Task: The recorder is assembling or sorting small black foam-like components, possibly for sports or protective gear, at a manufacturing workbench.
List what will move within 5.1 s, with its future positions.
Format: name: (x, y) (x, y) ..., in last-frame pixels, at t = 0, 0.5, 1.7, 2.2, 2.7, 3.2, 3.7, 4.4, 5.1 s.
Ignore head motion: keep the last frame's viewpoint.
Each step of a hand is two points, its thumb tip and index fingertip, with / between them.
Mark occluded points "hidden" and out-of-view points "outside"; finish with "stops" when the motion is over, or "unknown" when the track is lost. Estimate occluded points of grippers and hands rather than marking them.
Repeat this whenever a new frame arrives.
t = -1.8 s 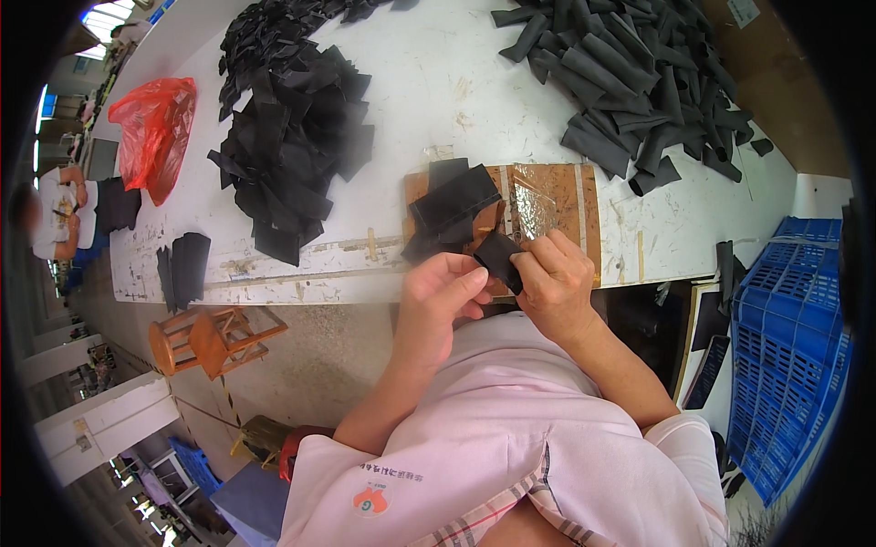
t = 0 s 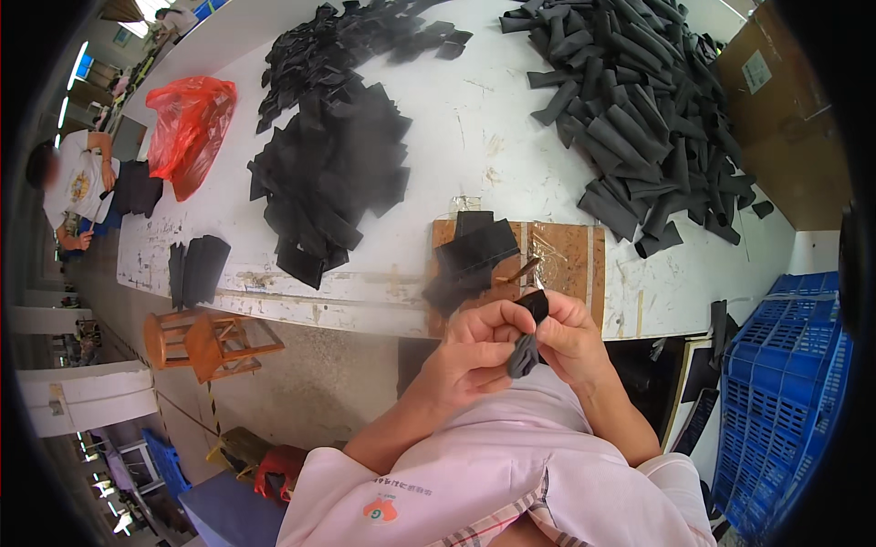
black fabric sleeve: (527, 335) (530, 303) (543, 304) (527, 269) (521, 272) (526, 270) (509, 279) hidden hidden
black fabric sleeve: (478, 249) (478, 249) (478, 249) (478, 249) (478, 249) (478, 249) (478, 249) (478, 249) (509, 312)
left hand: (511, 341)/(518, 310) (516, 309)/(505, 298) (526, 299)/(518, 251) (518, 274)/(515, 261) (548, 285)/(547, 268) (513, 268)/(519, 251) (481, 265)/(492, 261) (440, 253)/(436, 253) (475, 322)/(475, 317)
right hand: (537, 309)/(533, 320) (540, 307)/(550, 315) (529, 261)/(531, 278) (532, 256)/(540, 253) (524, 289)/(534, 280) (519, 285)/(538, 277) (509, 291)/(532, 290) (525, 296)/(523, 313) (510, 315)/(514, 309)

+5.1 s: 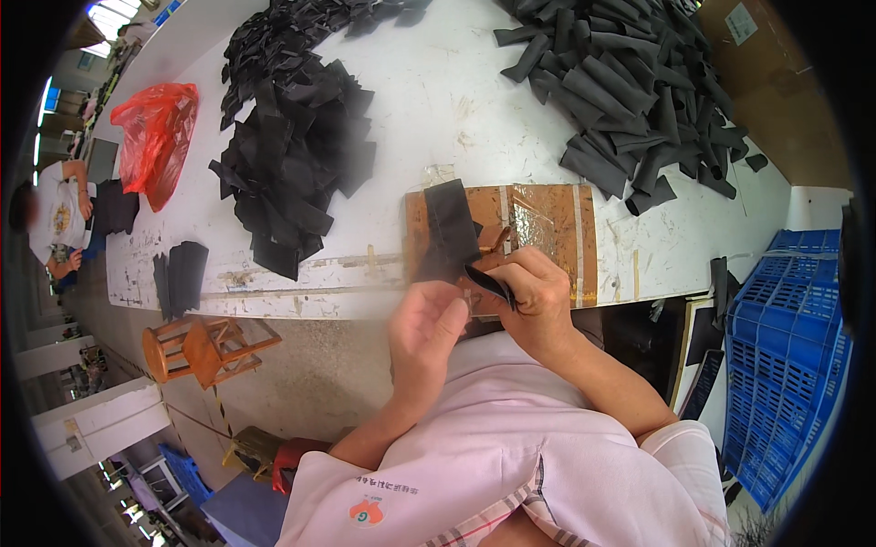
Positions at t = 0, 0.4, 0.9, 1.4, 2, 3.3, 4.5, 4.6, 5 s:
black fabric sleeve: (491, 284) (480, 285) (465, 290) (457, 279) (479, 292) (501, 241) (521, 232) (526, 235) (489, 241)
left hand: (453, 299)/(454, 294) (462, 289)/(467, 290) (470, 285)/(461, 280) (459, 286)/(452, 264) (495, 297)/(493, 274) (493, 245)/(472, 197) (517, 245)/(510, 226) (497, 247)/(495, 226) (442, 242)/(449, 233)
right hand: (494, 287)/(496, 280) (504, 295)/(500, 277) (492, 291)/(489, 280) (487, 286)/(489, 297) (506, 287)/(513, 284) (496, 208)/(500, 226) (496, 259)/(512, 247) (497, 259)/(519, 248) (495, 264)/(517, 258)

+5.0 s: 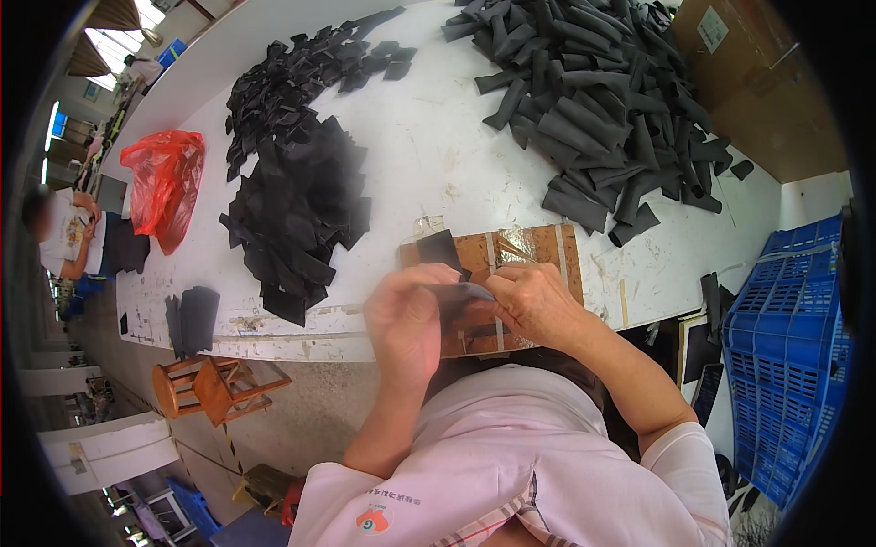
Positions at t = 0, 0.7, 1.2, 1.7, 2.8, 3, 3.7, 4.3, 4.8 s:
black fabric sleeve: (438, 250) (443, 260) (354, 260) (477, 312) (478, 334) (471, 333) (457, 315) (476, 330) (453, 380)
left hand: (428, 293)/(434, 285) (430, 240)/(415, 231) (360, 267)/(358, 260) (448, 330)/(453, 318) (476, 336)/(473, 335) (464, 334)/(460, 331) (445, 332)/(437, 311) (470, 337)/(465, 323) (437, 349)/(447, 314)
right hand: (483, 307)/(503, 299) (532, 266)/(514, 295) (460, 337)/(466, 350) (460, 322)/(464, 319) (474, 359)/(483, 324) (483, 336)/(480, 326) (474, 327)/(475, 336) (484, 330)/(490, 333) (481, 310)/(496, 326)

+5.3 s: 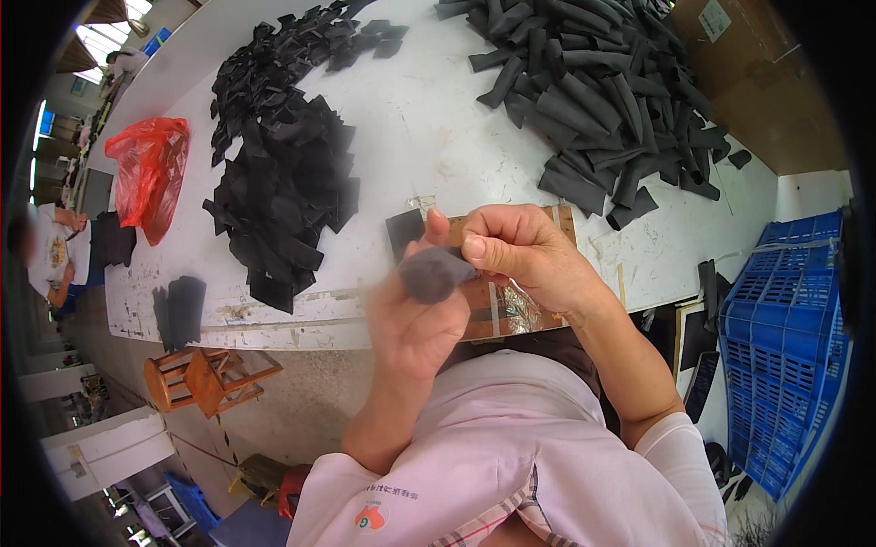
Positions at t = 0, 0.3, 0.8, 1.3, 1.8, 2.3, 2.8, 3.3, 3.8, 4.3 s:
black fabric sleeve: (437, 273) (466, 272) (479, 271) (461, 270) (471, 269) (487, 268) (483, 270) (458, 268) (466, 270) hidden
left hand: (413, 250)/(438, 213) (444, 274)/(463, 243) (471, 279)/(460, 249) (456, 281)/(458, 265) (488, 276)/(486, 263) (500, 271)/(491, 264) (487, 272)/(495, 259) (401, 265)/(418, 255) (447, 266)/(445, 257) (404, 226)/(386, 224)
right hand: (464, 238)/(471, 265) (476, 241)/(480, 263) (474, 243)/(480, 257) (471, 293)/(493, 278) (475, 289)/(485, 274) (481, 289)/(490, 279) (482, 289)/(486, 267) (478, 284)/(500, 274) (476, 288)/(502, 281) (513, 239)/(504, 258)

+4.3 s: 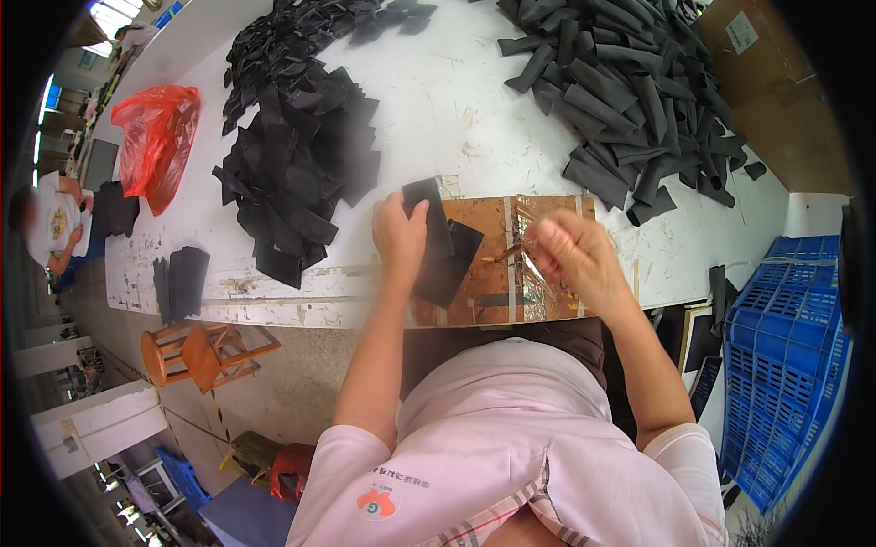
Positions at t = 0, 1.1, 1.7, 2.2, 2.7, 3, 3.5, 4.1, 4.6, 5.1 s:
black fabric sleeve: (428, 219) (506, 303) (494, 299) (493, 261) (505, 307) (512, 302) (487, 252) (504, 258) (533, 255) (507, 255)
left hand: (421, 205)/(403, 202) (477, 320)/(474, 308) (493, 302)/(490, 301) (488, 308)/(478, 283) (485, 324)/(485, 285) (505, 311)/(508, 279) (464, 250)/(490, 213) (485, 262)/(485, 247) (542, 267)/(534, 250) (488, 256)/(499, 237)
right hand: (543, 223)/(529, 242) (512, 299)/(519, 294) (501, 319)/(508, 301) (502, 301)/(507, 297) (510, 285)/(511, 298) (523, 293)/(524, 294) (515, 224)/(518, 251) (517, 264)/(524, 233) (510, 273)/(519, 266) (505, 270)/(523, 256)

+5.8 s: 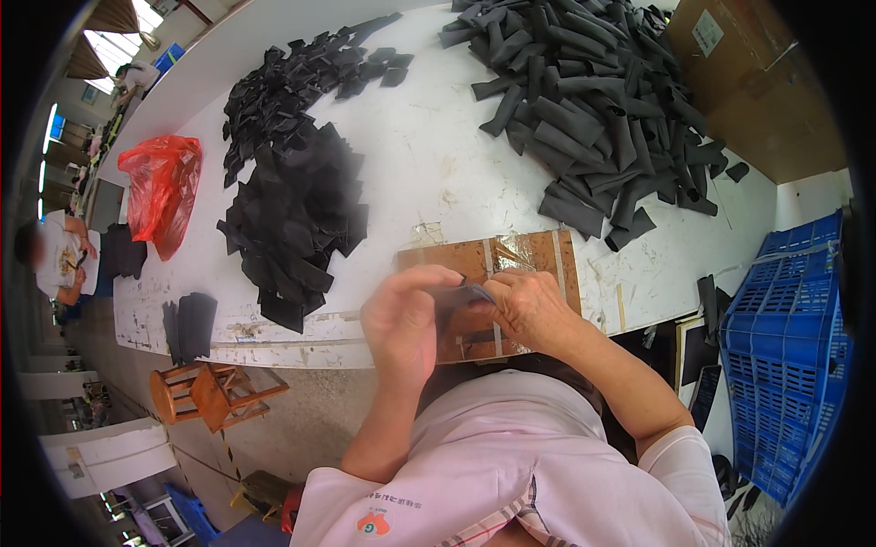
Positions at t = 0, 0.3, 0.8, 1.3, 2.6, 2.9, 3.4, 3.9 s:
black fabric sleeve: (463, 297) (494, 290) (449, 295) (456, 279) hidden hidden hidden hidden
black fabric sleeve: (430, 297) (430, 297) (430, 297) (430, 297) (473, 322) (475, 315) (465, 300) (480, 329)
left hand: (431, 297)/(439, 282) (502, 298)/(497, 278) (400, 293)/(417, 281) (435, 282)/(429, 266) (466, 346)/(468, 341) (466, 330)/(463, 325) (451, 332)/(445, 311) (475, 357)/(473, 332)
right hand: (473, 313)/(494, 302) (479, 316)/(497, 298) (479, 316)/(499, 301) (478, 309)/(498, 298) (493, 338)/(504, 306) (484, 334)/(484, 325) (478, 333)/(480, 338) (504, 327)/(501, 336)

